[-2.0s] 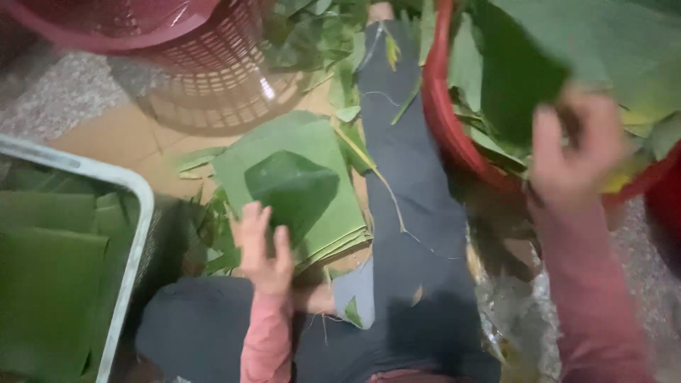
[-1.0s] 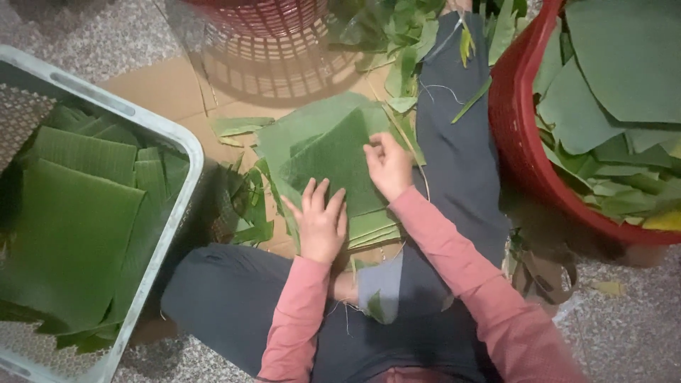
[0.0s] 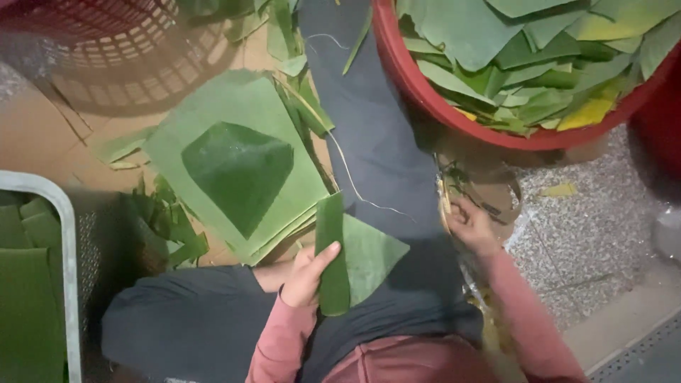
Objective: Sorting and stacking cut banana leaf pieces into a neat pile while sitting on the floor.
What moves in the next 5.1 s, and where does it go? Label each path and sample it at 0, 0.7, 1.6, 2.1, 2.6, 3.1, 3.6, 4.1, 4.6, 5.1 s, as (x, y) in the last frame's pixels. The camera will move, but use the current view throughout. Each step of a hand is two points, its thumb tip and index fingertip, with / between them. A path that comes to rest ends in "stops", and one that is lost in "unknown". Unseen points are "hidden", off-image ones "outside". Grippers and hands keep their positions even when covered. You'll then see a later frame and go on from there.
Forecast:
angular dark green banana leaf piece: (351, 255) (394, 284) (328, 229) (222, 176) (220, 158) (220, 158) (220, 158) (220, 158) hidden hidden
yellow-handled scissors: (445, 202) (454, 272) (451, 195) stops
long tapered banana leaf sheet: (468, 27) (468, 27) (468, 27) (468, 27) (468, 27) (474, 36) (430, 187) (260, 204) (222, 172) (277, 144)
left hand: (333, 249)/(337, 263) (380, 262)/(387, 263) (312, 236)/(335, 213) (218, 198)/(178, 192) (226, 193)/(194, 182) (219, 200)/(189, 189) (380, 302)/(324, 237) (179, 233)/(186, 229) (173, 230)/(171, 234) (219, 209)/(178, 205)
right hand: (449, 220)/(448, 204) (448, 294)/(436, 255) (364, 278)/(358, 226) (279, 162)/(289, 153) (341, 114)/(339, 99) (503, 29)/(499, 31) (493, 248)/(477, 228) (350, 181)/(344, 164) (272, 154)/(285, 128) (330, 126)/(332, 106)

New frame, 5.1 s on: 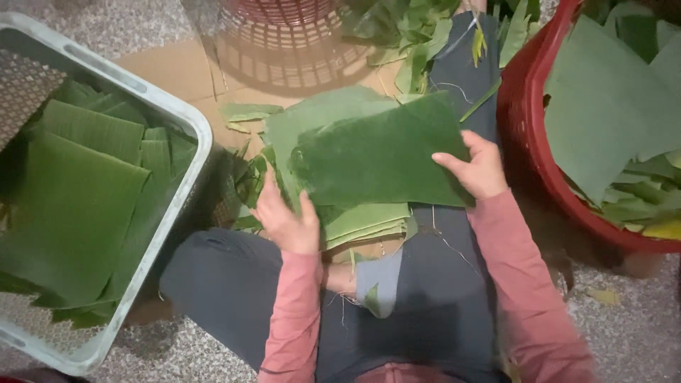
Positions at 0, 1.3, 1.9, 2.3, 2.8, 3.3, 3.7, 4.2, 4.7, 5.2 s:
long tapered banana leaf sheet: (383, 154) (360, 154) (358, 157) (342, 165) (325, 163) (340, 168) (341, 165) (368, 121) stops
small rounded banana leaf scrap: hidden hidden hidden hidden hidden (272, 178) (307, 211) (320, 238) (475, 261) (500, 248)
left hand: (308, 191)/(280, 175) (371, 188)/(370, 161) (325, 180)/(303, 155) (263, 193)/(251, 188) (255, 186)/(246, 183) (293, 187)/(278, 182) (300, 227)/(289, 213) (332, 263)/(326, 266) (356, 215)/(351, 190) (345, 214)/(343, 197)
right hand: (434, 156)/(443, 139) (408, 160)/(428, 126) (404, 161)/(426, 123) (405, 152)/(417, 124) (343, 172)/(338, 156) (293, 182)/(298, 148) (296, 178)/(298, 148) (333, 218)/(318, 203) (475, 267)/(484, 252) (572, 189)/(584, 161)

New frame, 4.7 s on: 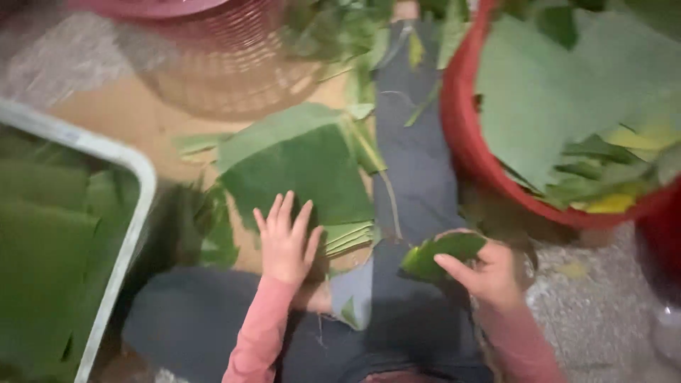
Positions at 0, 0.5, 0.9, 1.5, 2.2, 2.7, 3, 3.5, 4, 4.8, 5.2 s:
small rounded banana leaf scrap: (442, 255) (464, 245) stops
squarish dark banana leaf sheet: (529, 101) (534, 98) (550, 127) (295, 186) (291, 178) (292, 182) (295, 185) (291, 186) (289, 187) (283, 191) (283, 191)
large light green banana leaf sheet: (37, 282) (37, 282) (37, 282) (37, 282) (37, 282) (37, 282) (37, 282) (37, 282) (37, 282) (18, 248) (135, 254)
thin banana leaf sliver: hidden hidden hidden hidden hidden hidden (367, 167) (366, 153) (397, 80) (389, 93) (389, 93)
left hand: (318, 228)/(310, 204) (308, 229)/(303, 212) (336, 243)/(324, 211) (250, 206)/(212, 187) (320, 208)/(306, 176) (318, 207)/(304, 177) (318, 208)/(297, 178) (318, 209)/(310, 180) (299, 209)/(280, 177) (1, 275)/outside (157, 307)/(152, 271)
right hand: (436, 263)/(442, 248) (516, 175)/(523, 147) (555, 220)/(567, 190) (354, 167)/(358, 160) (329, 176)/(329, 153) (344, 149)/(351, 128) (352, 167)/(364, 138) (360, 169)/(366, 135) (388, 108)/(404, 75) (399, 123)/(401, 102) (214, 283)/(190, 249)

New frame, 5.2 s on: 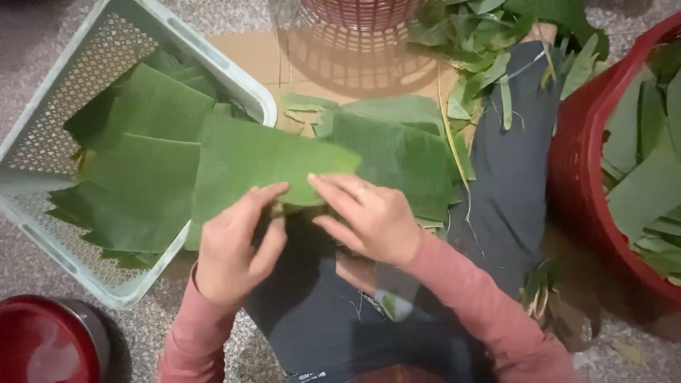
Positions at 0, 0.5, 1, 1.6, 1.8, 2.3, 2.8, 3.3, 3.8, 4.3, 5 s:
small rounded banana leaf scrap: (535, 281) (535, 281) (535, 281) (535, 281) (535, 281) (535, 281) (535, 281) (542, 293) (478, 247) (412, 197) (428, 167)
large light green banana leaf sheet: (261, 170) (410, 149) (390, 163) (382, 168) stops
small rectangular dark banana leaf piece: (644, 189) (644, 189) (644, 189) (671, 190) (679, 173) (400, 184) (372, 178) (372, 171) stops
left hand: (272, 219)/(283, 187) (359, 227)/(357, 201) (422, 207)/(425, 177) (421, 207)/(423, 178) (422, 207)/(423, 176) (393, 195)/(382, 161) (357, 186)/(350, 172) (363, 173)/(358, 160) (455, 296)/(463, 228) (400, 198)/(397, 199) (384, 188)/(388, 174)
right hand: (319, 219)/(314, 181) (402, 219)/(395, 218) (402, 250)/(392, 247) (628, 203)/(631, 211) outside (419, 195)/(422, 189) (437, 205)/(443, 191) (527, 297)/(534, 296) (487, 267)/(486, 266) (432, 231)/(431, 232) (628, 177)/(655, 155)

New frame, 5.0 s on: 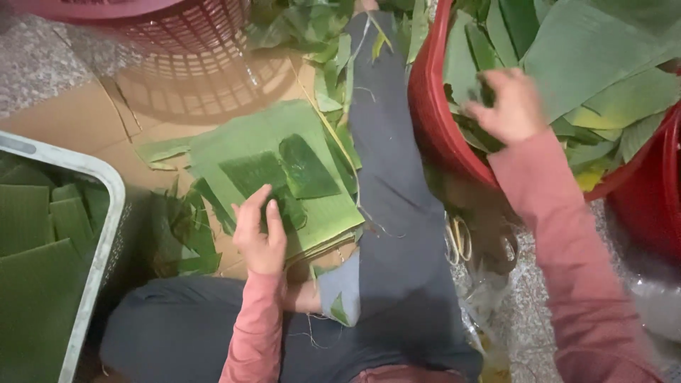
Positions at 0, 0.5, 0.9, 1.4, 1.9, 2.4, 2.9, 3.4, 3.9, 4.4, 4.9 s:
glossy bright green banana leaf piece: (492, 90) (529, 37) (526, 65) (371, 230) (419, 286) stops
yellow-tipped banana leaf strip: hidden (459, 90) (459, 90) (459, 90) (464, 71) (468, 67) (331, 227) (362, 243) (353, 264) (350, 259) (354, 265)
left hand: (272, 206)/(269, 191) (279, 205)/(276, 190) (294, 214)/(290, 194) (327, 240)/(308, 232) (385, 252)/(364, 223) (359, 243)/(359, 229) (331, 245)/(337, 242) (366, 267)/(358, 269) (352, 250)/(355, 247) (351, 248)/(349, 260) (352, 251)/(355, 250)
right hand: (470, 102)/(481, 75) (554, 49)/(556, 48) (535, 78)/(597, 56) (425, 271)/(415, 246) (469, 101)/(472, 90) (478, 90)/(479, 86) (384, 251)/(362, 237) (380, 217)/(376, 198) (358, 243)/(357, 234) (353, 240)/(357, 225) (361, 241)/(361, 234)

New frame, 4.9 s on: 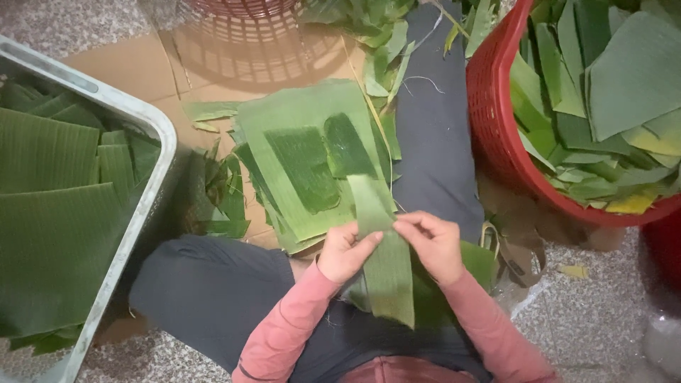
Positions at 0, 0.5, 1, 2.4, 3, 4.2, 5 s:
yellow-tipped banana leaf strip: (383, 250) (391, 223) (380, 256) (358, 158) (348, 150) stops
pale green banana leaf strip: hidden hidden hidden hidden outside (388, 197) (385, 196)
left hand: (382, 236)/(385, 237) (377, 235)/(376, 237) (358, 226)/(367, 214) (360, 172)/(342, 142) (361, 171)/(351, 138) (370, 230)/(365, 216) (395, 255)/(390, 241)
right hand: (393, 228)/(394, 222) (413, 203)/(410, 199) (400, 233)/(386, 224) (335, 130)/(357, 124) outside (384, 219)/(387, 214) (385, 224)/(386, 213)

